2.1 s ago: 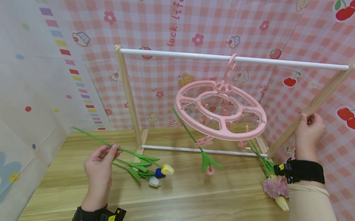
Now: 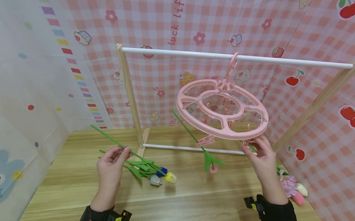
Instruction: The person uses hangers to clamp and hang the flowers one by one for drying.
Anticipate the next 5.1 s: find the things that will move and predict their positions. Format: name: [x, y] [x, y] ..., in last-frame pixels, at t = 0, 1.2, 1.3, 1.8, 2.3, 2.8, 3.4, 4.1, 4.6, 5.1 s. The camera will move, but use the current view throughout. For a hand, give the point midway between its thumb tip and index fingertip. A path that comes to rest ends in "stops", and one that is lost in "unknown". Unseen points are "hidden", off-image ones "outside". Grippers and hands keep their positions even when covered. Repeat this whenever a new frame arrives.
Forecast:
yellow tulip: [145, 161] [150, 160] [151, 160] [156, 160] [162, 158] [168, 156] [171, 153] [173, 152] [176, 151] [176, 150]
pink round clip hanger: [222, 107] [219, 107] [219, 108] [219, 109] [218, 109] [216, 109] stops
left hand: [129, 146] [136, 146] [138, 146] [144, 146] [149, 145] [154, 142] [158, 138] [158, 137] [163, 139] [164, 139]
right hand: [241, 139] [218, 147] [216, 148] [205, 148] [191, 141] [183, 136] stops

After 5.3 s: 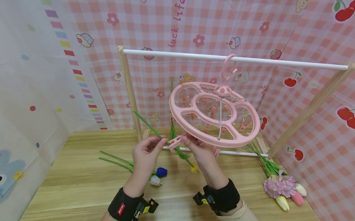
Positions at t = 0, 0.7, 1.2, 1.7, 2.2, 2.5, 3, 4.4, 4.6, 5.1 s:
yellow tulip: [176, 149] [177, 151] [178, 152] [178, 152] [179, 147] [179, 144] [186, 141] [197, 148] stops
pink round clip hanger: [214, 111] [215, 110] [214, 111] [215, 111] [216, 110] [219, 109] stops
left hand: [164, 139] [165, 138] [165, 138] [166, 138] [163, 140] [160, 141] [158, 142] [135, 146] [131, 147] [122, 152]
right hand: [182, 135] [182, 134] [181, 134] [182, 134] [182, 135] [183, 135] [192, 136] [229, 162] [241, 155] [276, 130]

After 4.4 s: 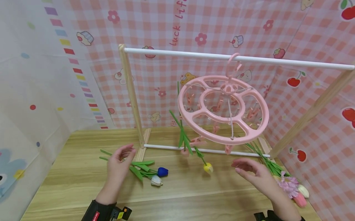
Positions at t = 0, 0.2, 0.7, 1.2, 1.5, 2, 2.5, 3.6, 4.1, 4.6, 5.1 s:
left hand: [136, 145] [132, 147] [122, 151] [116, 159] [118, 161] [120, 160] [120, 160] [115, 154] [116, 151] [119, 148] [120, 146]
right hand: [231, 162] [244, 156] [280, 130] [297, 119] [305, 116] [296, 120] [296, 120] [296, 122] [296, 121] stops

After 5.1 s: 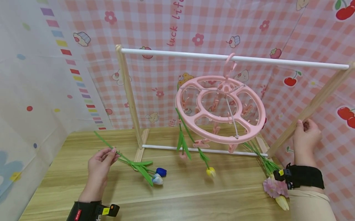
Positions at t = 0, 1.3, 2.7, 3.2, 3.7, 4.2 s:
pale blue tulip: [132, 164] [138, 167] hidden [151, 164] [156, 162] [160, 161]
left hand: [118, 147] [125, 149] unknown
right hand: [293, 118] [242, 138] [222, 147] [211, 148] [200, 149] [186, 142]

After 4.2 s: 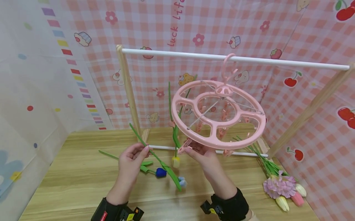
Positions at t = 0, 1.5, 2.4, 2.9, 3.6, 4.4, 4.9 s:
pale blue tulip: [160, 161] [169, 154] [171, 154] [170, 153] [171, 152] [177, 147] [181, 146]
left hand: [149, 145] [155, 138] [157, 136] [157, 135] [156, 134] [153, 137] [152, 138]
right hand: [186, 142] [178, 134] [178, 135] [178, 137] [177, 136] [179, 138] [183, 139]

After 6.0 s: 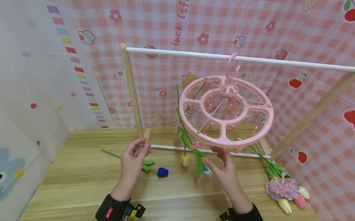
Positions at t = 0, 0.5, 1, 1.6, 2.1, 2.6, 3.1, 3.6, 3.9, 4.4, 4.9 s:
dark blue tulip: [143, 167] [143, 167] [143, 167] [143, 167] [143, 167] [143, 167] [138, 165] [138, 165] [137, 166] [137, 162] [139, 161]
left hand: [148, 141] [139, 145] [129, 149] [120, 154] [118, 155] [122, 157] [126, 157] [126, 158] [125, 157] [123, 148] [123, 146]
right hand: [207, 151] [229, 167] [267, 151] [300, 132] [294, 123] stops

